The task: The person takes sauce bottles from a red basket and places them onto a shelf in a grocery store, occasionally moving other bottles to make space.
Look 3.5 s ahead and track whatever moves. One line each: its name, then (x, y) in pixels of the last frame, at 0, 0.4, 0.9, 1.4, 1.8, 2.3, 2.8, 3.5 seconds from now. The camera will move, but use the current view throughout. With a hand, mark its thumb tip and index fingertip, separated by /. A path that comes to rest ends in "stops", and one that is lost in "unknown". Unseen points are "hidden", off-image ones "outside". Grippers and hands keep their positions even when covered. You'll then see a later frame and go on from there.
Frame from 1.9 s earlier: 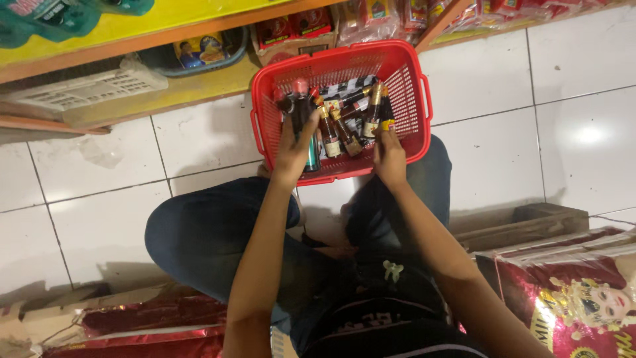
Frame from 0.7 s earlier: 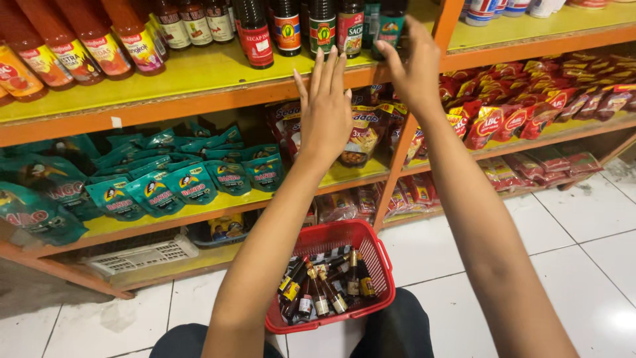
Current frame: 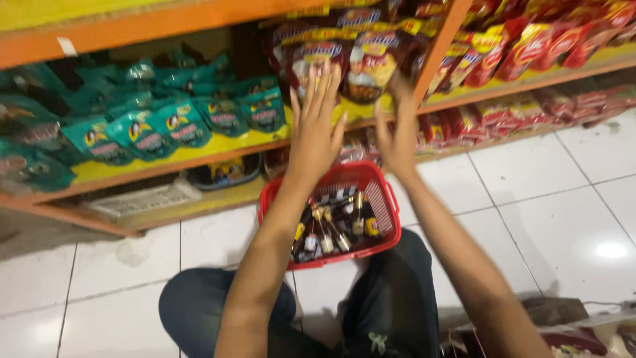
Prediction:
amber chili oil bottle with cream label: hidden hidden hidden hidden hidden hidden (320, 210) (337, 235)
amber sesame oil bottle with gold top: (337, 232) (337, 232) (337, 232) (337, 232) (337, 232) (321, 238) (322, 228) (325, 198)
amber sesame oil bottle with gold top: (323, 234) (323, 234) (323, 234) (323, 234) (323, 234) (311, 239) (316, 224) (307, 191)
left hand: (344, 116)/(334, 72) (304, 223)/(300, 206) (290, 234)/(287, 215) (289, 236)/(288, 220) (288, 238)/(288, 221) (292, 240)/(292, 225) (322, 228)/(305, 211) (324, 241)/(320, 210)
right hand: (378, 110)/(396, 83) (362, 222)/(370, 201) (333, 215)/(347, 189) (326, 229)/(328, 217) (316, 236)/(325, 219) (302, 234)/(306, 226) (311, 215)/(311, 209) (360, 132)/(352, 145)

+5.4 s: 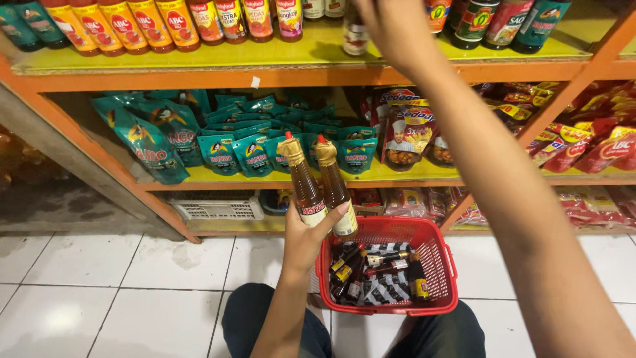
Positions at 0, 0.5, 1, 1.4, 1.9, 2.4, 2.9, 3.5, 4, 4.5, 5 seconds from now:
amber chili oil bottle with cream label: (355, 25) (345, 11) (331, 3) stops
amber sesame oil bottle with gold top: (336, 189) (323, 163) (310, 147) (320, 130) (328, 112) (340, 97) (309, 26) outside outside stops
amber sesame oil bottle with gold top: (306, 185) (290, 160) (276, 148) (276, 130) (274, 131) (270, 122) (265, 122) (265, 113) (257, 91) (283, 8) (303, 13)
left hand: (344, 206)/(326, 186) (335, 186)/(312, 156) (320, 165)/(299, 137) (313, 150)/(299, 122) (324, 159)/(300, 126) (309, 148)/(288, 129) (300, 144)/(269, 132) (297, 132)/(271, 117) (290, 110)/(262, 89) (304, 17)/outside (285, 22)/(281, 13)
right hand: (375, 6)/(384, 7) (336, 31)/(361, 18) (339, 86)/(340, 84) (337, 175)/(329, 141) (330, 154)/(318, 123) (339, 133)/(336, 111) (305, 28)/(321, 4) (304, 27)/(323, 21) (310, 32)/(310, 20) (316, 25)/(312, 5) (305, 38)/(314, 4)

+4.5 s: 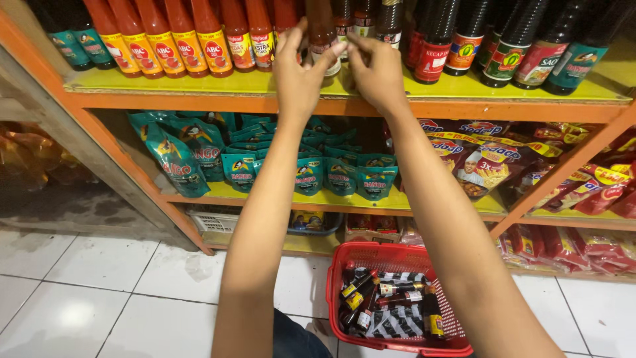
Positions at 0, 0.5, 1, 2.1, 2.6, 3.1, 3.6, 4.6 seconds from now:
amber sesame oil bottle with gold top: (322, 36) (340, 41) (341, 32) stops
dark bottle with red cap and orange label: (356, 284) (356, 284) (356, 284) (356, 284) (356, 284) (367, 284) (439, 303) (494, 186)
dark bottle with orange cap and yellow label: (359, 295) (359, 295) (359, 295) (359, 295) (359, 295) (364, 303) (374, 273) (414, 164)
left hand: (341, 46)/(311, 16) (321, 49)/(319, 40) (331, 66)/(327, 45) (355, 310)/(360, 283) (351, 310)/(351, 281) (353, 305)/(352, 277) (417, 287)/(431, 297) (462, 220)/(439, 182)
right hand: (352, 53)/(349, 34) (339, 65)/(351, 34) (354, 52)/(356, 29) (397, 327)/(401, 307) (358, 287)/(355, 273) (382, 307)/(380, 285) (456, 299)/(449, 284) (488, 198)/(477, 186)

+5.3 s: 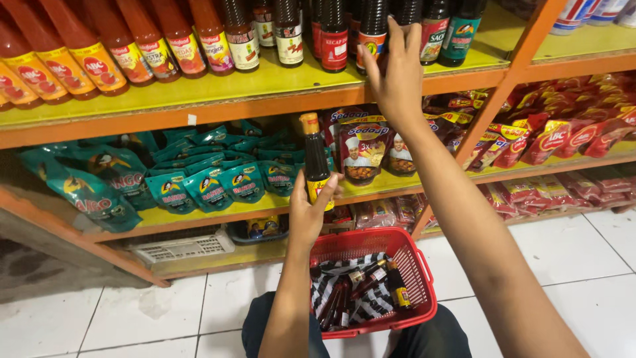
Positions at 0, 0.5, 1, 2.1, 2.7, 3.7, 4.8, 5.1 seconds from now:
dark bottle with red cap and orange label: (372, 36) (379, 37) (381, 48) stops
dark bottle with orange cap and yellow label: (317, 164) (290, 47) (268, 47) (274, 51) (538, 40) hidden hidden hidden
dark bottle with orange cap and yellow label: (397, 286) (397, 286) (397, 286) (397, 286) (397, 286) (397, 286) (386, 270) (385, 272)
left hand: (332, 177)/(327, 169) (305, 59)/(278, 35) (274, 62)/(247, 37) (294, 65)/(270, 46) (475, 112)/(453, 48) (385, 256)/(382, 236) (343, 285)/(340, 268) (344, 286)/(340, 272)
right hand: (364, 49)/(392, 17) (367, 53)/(402, 26) (367, 59)/(407, 27) (368, 72)/(386, 63) (524, 41)/(559, 20) (410, 248)/(413, 243) (378, 282)/(384, 271) (381, 283)/(389, 274)

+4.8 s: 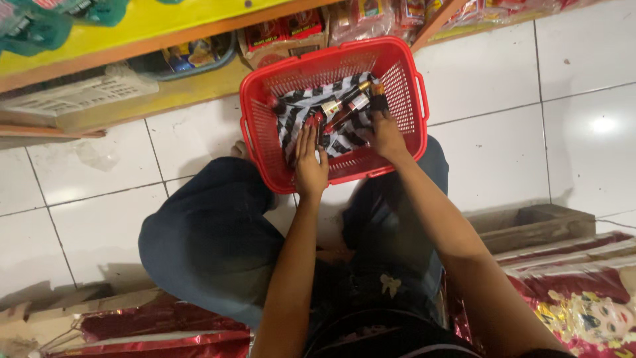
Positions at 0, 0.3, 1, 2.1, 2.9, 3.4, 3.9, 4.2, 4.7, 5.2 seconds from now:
dark bottle with orange cap and yellow label: (380, 107) (378, 108) (313, 141) (311, 137) (330, 147) (273, 200) (213, 271) (188, 277) hidden hidden
dark bottle with gold cap and white label: (343, 100) (343, 100) (343, 100) (343, 139) (387, 126) (400, 128) (371, 97) (366, 82) hidden hidden
left hand: (319, 148)/(313, 126) (321, 148)/(314, 131) (322, 142)/(301, 134) (321, 143)/(300, 133) (324, 130)/(328, 123) (327, 168)/(314, 123) (315, 207)/(270, 132) (317, 207)/(264, 130) outside outside
right hand: (367, 132)/(376, 117) (371, 129)/(382, 116) (343, 149)/(338, 138) (347, 129)/(341, 114) (402, 169)/(404, 137) (485, 195)/(508, 124) (459, 122)/(482, 16) (392, 97)/(370, 84) unknown

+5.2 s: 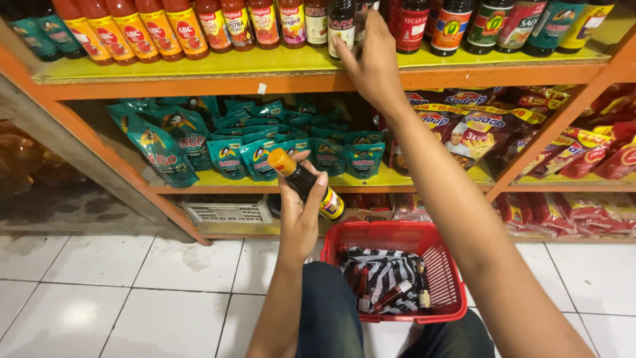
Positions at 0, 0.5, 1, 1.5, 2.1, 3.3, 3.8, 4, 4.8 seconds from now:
dark bottle with orange cap and yellow label: (307, 185) (312, 186) (339, 180) (501, 131) (605, 24) hidden hidden hidden hidden
dark bottle with gold cap and white label: (342, 27) (361, 25) (371, 29) (371, 29) (371, 29) hidden hidden hidden hidden
slim red sauce bottle with white label: (393, 294) (393, 294) (393, 294) (393, 294) (393, 294) (393, 294) (393, 294) (383, 285) (378, 282)
left hand: (325, 179)/(306, 153) (328, 182)/(313, 158) (339, 171)/(327, 140) (486, 149)/(479, 100) (519, 144)/(515, 102) (396, 248)/(398, 231) (358, 279)/(363, 265) (355, 283)/(359, 266) (359, 277)/(352, 265)
right hand: (337, 37)/(357, 14) (357, 34)/(377, 20) (374, 158)/(371, 138) (492, 169)/(508, 138) (604, 24)/(635, 5) (442, 260)/(442, 251) (406, 296)/(410, 282) (394, 294)/(394, 281) (383, 293)/(385, 292)

